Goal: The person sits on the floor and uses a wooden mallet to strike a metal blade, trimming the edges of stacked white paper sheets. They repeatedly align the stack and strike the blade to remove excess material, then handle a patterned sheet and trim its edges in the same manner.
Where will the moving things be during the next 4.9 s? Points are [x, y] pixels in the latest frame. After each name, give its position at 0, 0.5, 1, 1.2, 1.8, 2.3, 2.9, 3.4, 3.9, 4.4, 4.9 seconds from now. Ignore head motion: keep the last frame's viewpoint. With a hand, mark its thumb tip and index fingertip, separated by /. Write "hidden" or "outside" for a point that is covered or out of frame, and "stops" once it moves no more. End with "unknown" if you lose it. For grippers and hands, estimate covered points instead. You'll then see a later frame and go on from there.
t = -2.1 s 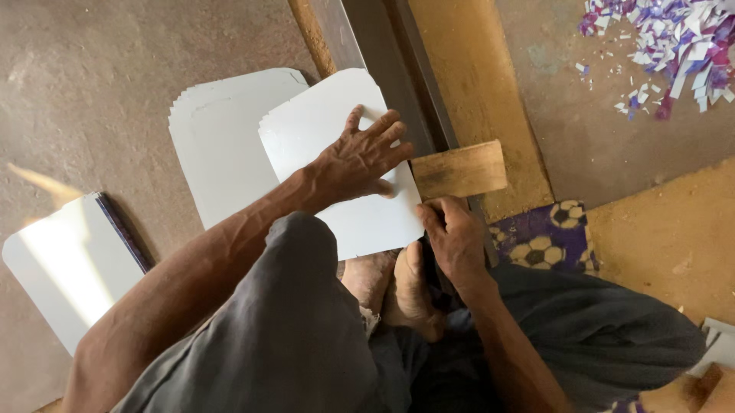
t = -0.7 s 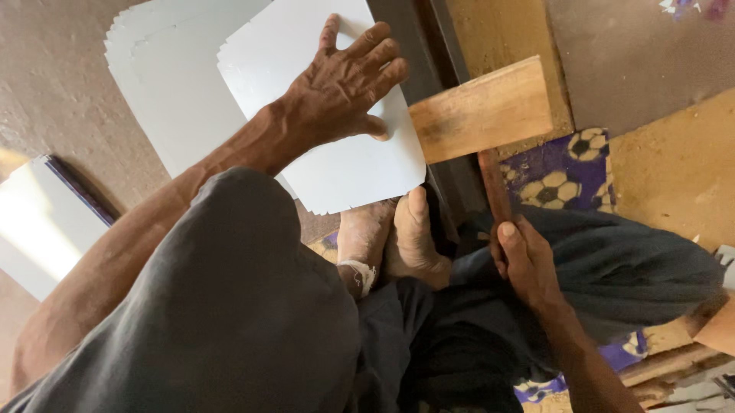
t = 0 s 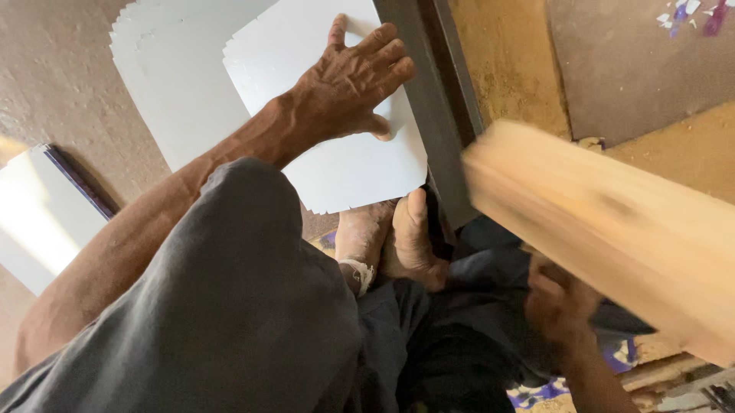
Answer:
wooden mallet: [609, 235] [486, 121] [696, 107] [695, 272] [706, 209] [604, 130] outside outside outside outside [715, 58]
left hand: [387, 134]/[411, 64] [385, 137]/[400, 67] [385, 133]/[397, 67] [382, 135]/[394, 70] [385, 137]/[399, 67] [387, 137]/[400, 68] [350, 11]/outside outside outside outside outside
right hand: [551, 272]/[550, 263] [510, 238]/[518, 246] [620, 246]/[578, 246] [660, 299]/[606, 282] [591, 263]/[545, 255] [461, 160]/[462, 153] [510, 110]/[485, 145] [493, 112]/[474, 147] [494, 107]/[478, 140] [716, 162]/[633, 121] [574, 166]/[543, 146]

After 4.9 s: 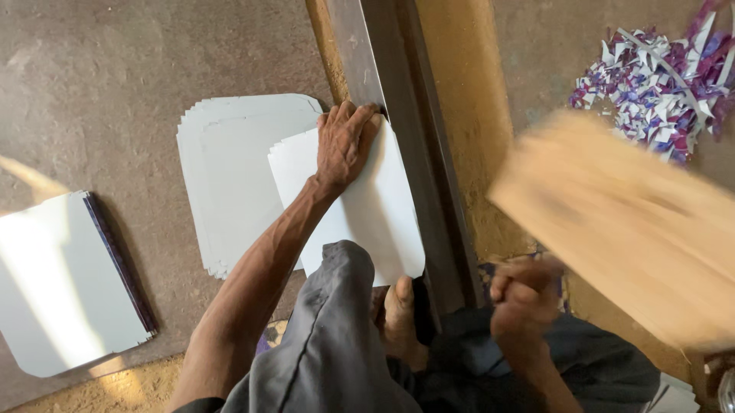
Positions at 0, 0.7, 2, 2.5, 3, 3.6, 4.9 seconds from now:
wooden mallet: [620, 229] [613, 141] [488, 222] [663, 223] [635, 231] [657, 231] [666, 184]
left hand: [375, 122]/[376, 110] [376, 121]/[376, 111] [377, 169]/[365, 135] [375, 168]/[362, 136] [373, 170]/[360, 138] [366, 170]/[349, 137] [359, 173]/[337, 141]
right hand: [536, 286]/[514, 265] [538, 215]/[505, 226] [473, 291]/[482, 290] [563, 296]/[534, 289] [533, 300]/[510, 285] [569, 311]/[531, 314] [548, 280]/[511, 280]

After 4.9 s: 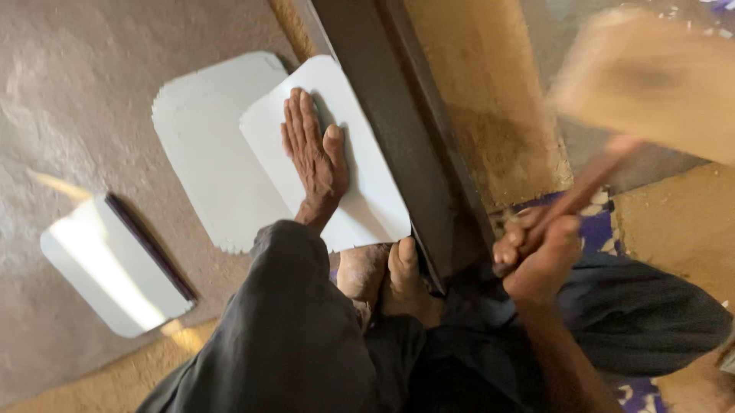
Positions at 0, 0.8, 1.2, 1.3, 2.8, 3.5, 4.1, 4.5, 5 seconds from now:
wooden mallet: [649, 98] [510, 65] [449, 62] [606, 15] [417, 96] stops
thin stack of white rounded sheets: [326, 157] [325, 157] [325, 158] [326, 157] [328, 150] [319, 67] [291, 45] [344, 111] [310, 131]
left hand: [331, 128]/[303, 94] [333, 131]/[303, 97] [333, 131]/[306, 97] [333, 131]/[306, 98] [307, 217]/[306, 210] [296, 185]/[318, 182] [310, 161]/[348, 152] [280, 160]/[289, 151] [265, 160]/[248, 144]
right hand: [571, 224]/[527, 227] [479, 184]/[464, 202] [474, 176]/[457, 205] [543, 161]/[501, 175] [398, 191]/[407, 187] [403, 111]/[415, 82] [362, 55]/[379, 63] [387, 203]/[391, 196] [424, 148]/[429, 127]

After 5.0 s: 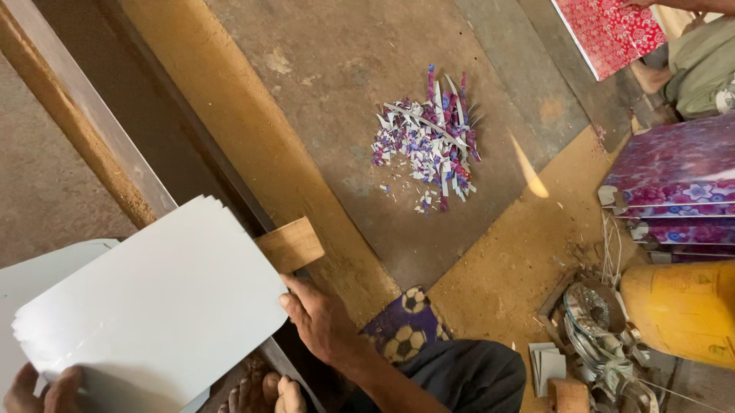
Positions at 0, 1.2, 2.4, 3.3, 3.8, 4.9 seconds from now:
wooden mallet: [289, 248] [289, 248] [289, 248] [325, 286] [308, 273] [307, 298]
thin stack of white rounded sheets: [155, 310] [154, 354] [160, 347] [159, 349] [158, 352] [158, 345]
left hand: [73, 367]/[43, 353] [222, 346]/[242, 277] [214, 330]/[234, 263] [213, 330]/[230, 271] [218, 328]/[232, 271] [217, 324]/[229, 272]
right hand: [288, 295]/[286, 278] [270, 340]/[276, 335] [266, 327]/[275, 321] [371, 362]/[365, 378] [353, 346]/[351, 371] [356, 369]/[351, 389]

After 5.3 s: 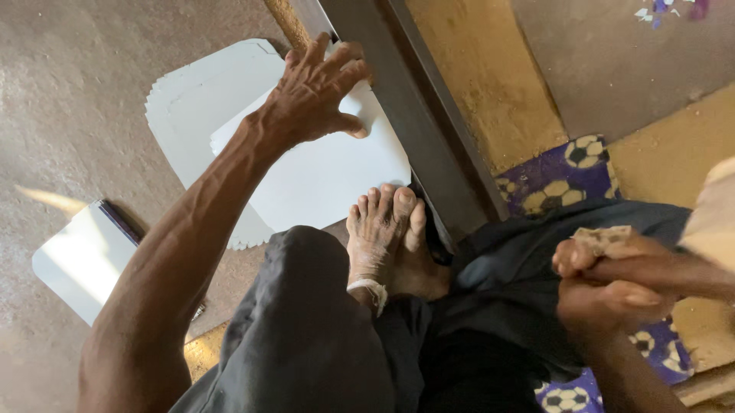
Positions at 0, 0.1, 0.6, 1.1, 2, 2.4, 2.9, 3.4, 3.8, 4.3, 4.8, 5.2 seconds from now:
wooden mallet: [706, 247] [491, 153] [507, 89] [611, 72] [474, 88] [488, 92] [673, 217] [563, 105] [443, 95] [618, 61] [437, 87] [519, 79]
right hand: [588, 250]/[598, 259] [516, 225]/[522, 235] [522, 217]/[530, 222] [572, 202]/[562, 203] [518, 206]/[516, 218] [515, 210]/[516, 212] [702, 223]/[636, 223] [556, 199]/[523, 219] [565, 163]/[523, 185] [560, 173]/[523, 192] [485, 182]/[480, 213] [527, 189]/[507, 217]

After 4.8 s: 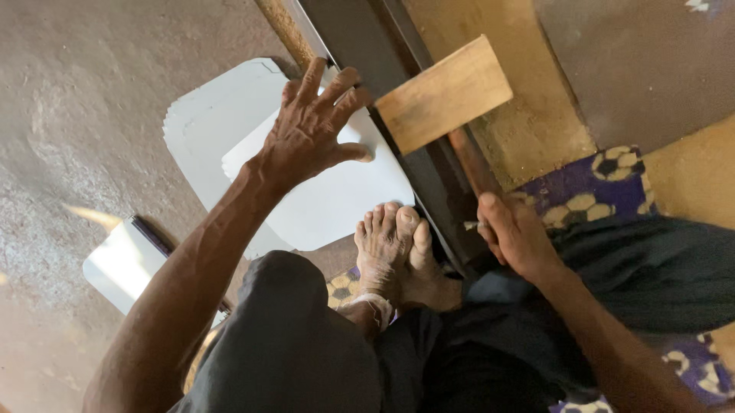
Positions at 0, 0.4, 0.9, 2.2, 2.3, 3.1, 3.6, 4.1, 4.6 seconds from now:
wooden mallet: [444, 100] [534, 89] [620, 120] [476, 145] [478, 146] [512, 101] [592, 20] [462, 108] [472, 107]
thin stack of white rounded sheets: [319, 163] [320, 163] [317, 163] [297, 159] [298, 158] [307, 162] [307, 163] [278, 162] [262, 155]
left hand: [366, 164]/[367, 101] [365, 163]/[369, 100] [368, 157]/[369, 97] [347, 100]/[346, 86] [351, 97]/[352, 78] [348, 94]/[351, 77] [349, 92]/[354, 78] [323, 82]/[316, 89] [76, 162]/[112, 170]
right hand: [494, 200]/[492, 228] [541, 206]/[519, 233] [577, 235]/[533, 237] [504, 232]/[498, 252] [507, 232]/[500, 252] [517, 220]/[507, 233] [524, 177]/[504, 190] [490, 201]/[495, 223] [440, 171]/[445, 144]

